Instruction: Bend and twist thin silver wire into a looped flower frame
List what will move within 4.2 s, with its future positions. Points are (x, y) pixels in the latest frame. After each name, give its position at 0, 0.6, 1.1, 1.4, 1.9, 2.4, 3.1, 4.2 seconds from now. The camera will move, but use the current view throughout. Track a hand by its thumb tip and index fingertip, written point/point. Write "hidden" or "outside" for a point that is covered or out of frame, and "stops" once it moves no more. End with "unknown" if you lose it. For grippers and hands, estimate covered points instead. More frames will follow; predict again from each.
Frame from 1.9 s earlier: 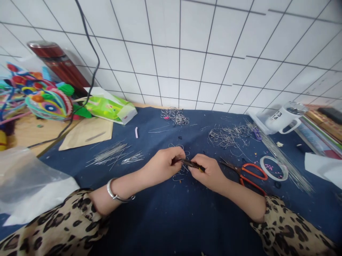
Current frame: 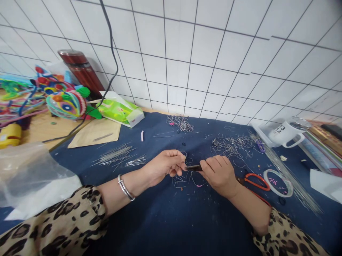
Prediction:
right hand: (201, 170)/(202, 163) (202, 169)/(201, 164) (201, 170)/(201, 166) (200, 172)/(201, 167) (194, 176)/(200, 175) (195, 173)/(201, 172) (199, 172)/(198, 167) (200, 171)/(198, 169)

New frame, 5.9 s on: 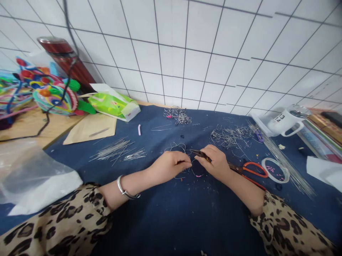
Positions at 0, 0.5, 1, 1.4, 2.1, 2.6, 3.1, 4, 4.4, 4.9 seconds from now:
small dark pliers: (200, 154) (199, 156) (198, 157) (198, 158) (193, 161) (195, 156) (194, 158) (193, 159) (195, 160) (196, 165)
thin bent silver wire: (190, 166) (184, 172) (183, 173) (183, 161) (180, 161) (186, 154) (183, 156) (183, 157) (187, 158) (189, 166)
left hand: (190, 163)/(191, 167) (182, 176)/(176, 174) (179, 175)/(177, 175) (179, 157)/(183, 162) (179, 156)/(180, 161) (185, 150)/(185, 149) (185, 151)/(183, 151) (184, 151)/(183, 151) (182, 156)/(187, 157) (183, 165)/(189, 168)
right hand: (198, 158)/(200, 156) (197, 159)/(199, 157) (196, 161)/(198, 158) (196, 161)/(199, 158) (197, 164)/(199, 158) (199, 161)/(201, 153) (198, 162)/(199, 155) (200, 160)/(201, 158) (195, 164)/(202, 163) (194, 168)/(200, 166)

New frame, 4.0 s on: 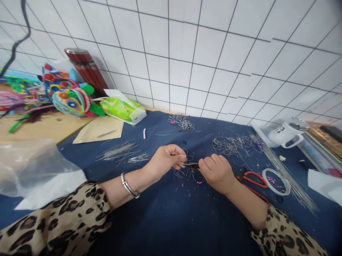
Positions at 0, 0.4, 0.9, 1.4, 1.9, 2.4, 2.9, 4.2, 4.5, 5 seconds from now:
small dark pliers: (194, 165) (196, 166) (197, 171) (195, 166) (192, 168) (191, 169) (191, 170) (190, 171) (190, 171) (193, 172)
thin bent silver wire: (185, 162) (189, 163) (190, 171) (186, 160) (184, 164) (184, 165) (184, 166) (183, 167) (183, 167) (188, 169)
left hand: (186, 157)/(185, 157) (185, 161)/(189, 162) (185, 170)/(191, 174) (184, 156)/(184, 160) (187, 156)/(184, 161) (188, 158)/(184, 165) (189, 160)/(184, 166) (189, 161)/(184, 167) (188, 160)/(185, 166) (186, 167)/(184, 169)
right hand: (201, 166)/(202, 164) (196, 170)/(203, 169) (195, 174)/(200, 173) (196, 168)/(202, 168) (199, 168)/(199, 164) (199, 168)/(198, 165) (199, 169)/(197, 166) (199, 169)/(197, 167) (198, 170)/(198, 169) (194, 175)/(200, 175)

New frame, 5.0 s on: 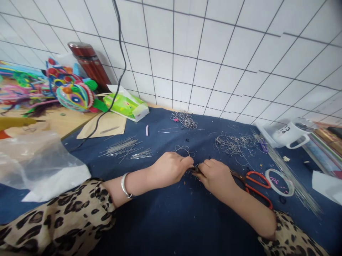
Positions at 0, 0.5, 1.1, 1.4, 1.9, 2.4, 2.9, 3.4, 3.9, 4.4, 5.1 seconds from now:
small dark pliers: (196, 171) (198, 172) (206, 158) (204, 159) (203, 161) (200, 162) (199, 163) stops
thin bent silver wire: (191, 167) (193, 170) (196, 170) (186, 167) (184, 170) (183, 165) (182, 170) (185, 167) (180, 175) (186, 172) (186, 172)
left hand: (189, 165)/(187, 167) (188, 171)/(190, 172) (195, 165)/(197, 167) (186, 166)/(189, 167) (182, 165)/(183, 168) (183, 158)/(188, 163) (183, 164)/(187, 169) (182, 158)/(187, 162) (181, 169)/(181, 174) (184, 173)/(183, 175) (185, 169)/(184, 171)
right hand: (197, 173)/(203, 174) (195, 175)/(201, 175) (203, 161)/(204, 161) (202, 161)/(203, 162) (200, 163)/(201, 163) (199, 164)/(200, 164) stops

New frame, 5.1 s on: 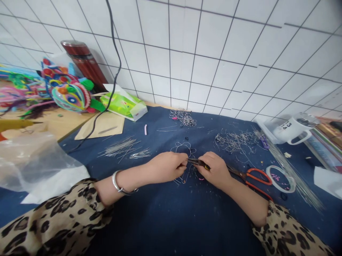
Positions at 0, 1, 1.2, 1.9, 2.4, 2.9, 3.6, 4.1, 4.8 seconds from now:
thin bent silver wire: (185, 171) (186, 169) (185, 163) (187, 157) (188, 154) (185, 156) (185, 158) stops
left hand: (184, 167)/(183, 170) (183, 168)/(184, 170) (183, 158)/(184, 161) (186, 155)/(188, 157) (187, 152)/(188, 152) (185, 148)/(183, 146) (187, 152)/(184, 149) stops

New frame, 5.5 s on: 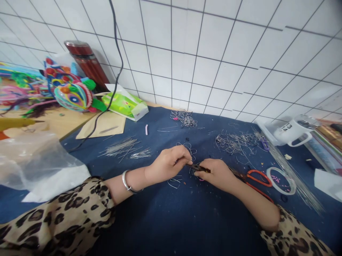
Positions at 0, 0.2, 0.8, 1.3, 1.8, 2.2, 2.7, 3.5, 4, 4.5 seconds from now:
small dark pliers: (198, 168) (198, 167) (194, 165) (193, 165) (192, 164) (192, 164) (192, 164) (193, 165) (195, 167) (196, 166)
left hand: (187, 159)/(191, 162) (187, 157)/(190, 158) (189, 154)/(185, 151) (189, 154)/(184, 151) (188, 154)/(184, 151) (188, 154)/(184, 151) (188, 154)/(184, 151) (189, 154)/(187, 154) (187, 156)/(190, 157) (185, 154)/(189, 155)
right hand: (197, 173)/(203, 177) (196, 172)/(201, 175) (201, 166)/(200, 163) (200, 166)/(200, 162) (201, 166)/(199, 162) (201, 165)/(199, 161) (201, 165)/(198, 162) (198, 168)/(201, 171) (194, 170)/(200, 172) (194, 168)/(199, 170)

